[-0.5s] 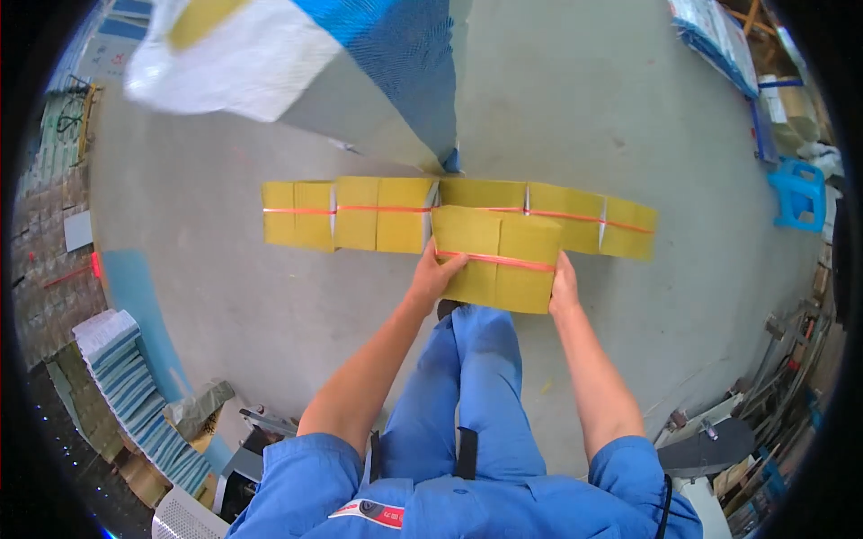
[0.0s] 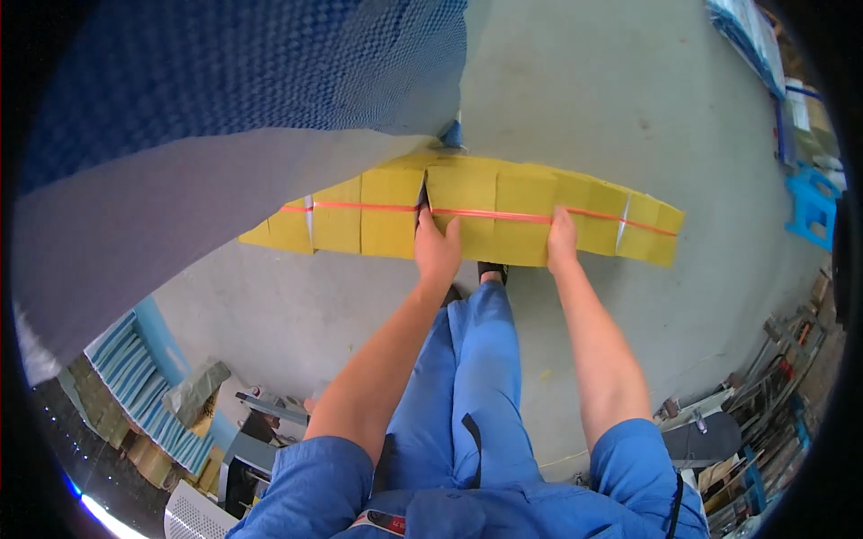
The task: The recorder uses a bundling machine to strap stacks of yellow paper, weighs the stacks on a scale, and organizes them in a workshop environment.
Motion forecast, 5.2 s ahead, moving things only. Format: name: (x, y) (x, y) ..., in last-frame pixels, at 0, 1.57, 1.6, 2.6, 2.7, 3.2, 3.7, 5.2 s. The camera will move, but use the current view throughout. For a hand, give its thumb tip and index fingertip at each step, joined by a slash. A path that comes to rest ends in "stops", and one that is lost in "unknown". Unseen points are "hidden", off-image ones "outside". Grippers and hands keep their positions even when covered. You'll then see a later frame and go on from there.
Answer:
left hand: (455, 222)/(426, 204) outside outside outside outside stops
right hand: (557, 206)/(547, 205) outside outside outside outside outside outside outside

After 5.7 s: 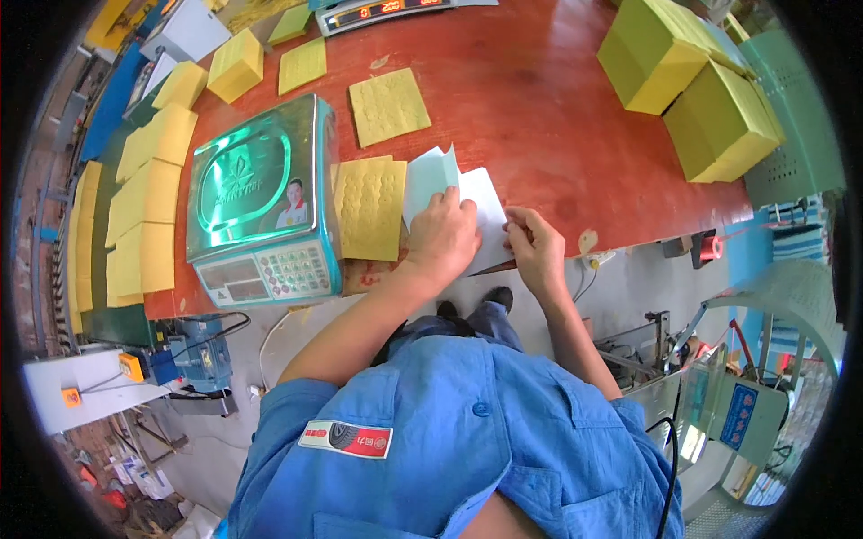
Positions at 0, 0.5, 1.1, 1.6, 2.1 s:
white paper sheet: (433, 189) (432, 189) (428, 187) (405, 192) (478, 212)
white paper sheet: (481, 220) (482, 223) (477, 218) (450, 200) (583, 206)
left hand: (475, 232)/(464, 217) (462, 231)/(455, 219) (459, 232)/(456, 212) (396, 223)/(405, 200) (433, 204)/(442, 207)
right hand: (512, 228)/(509, 215) (513, 226)/(511, 213) (499, 216)/(498, 200) (472, 203)/(477, 190) (603, 234)/(605, 235)

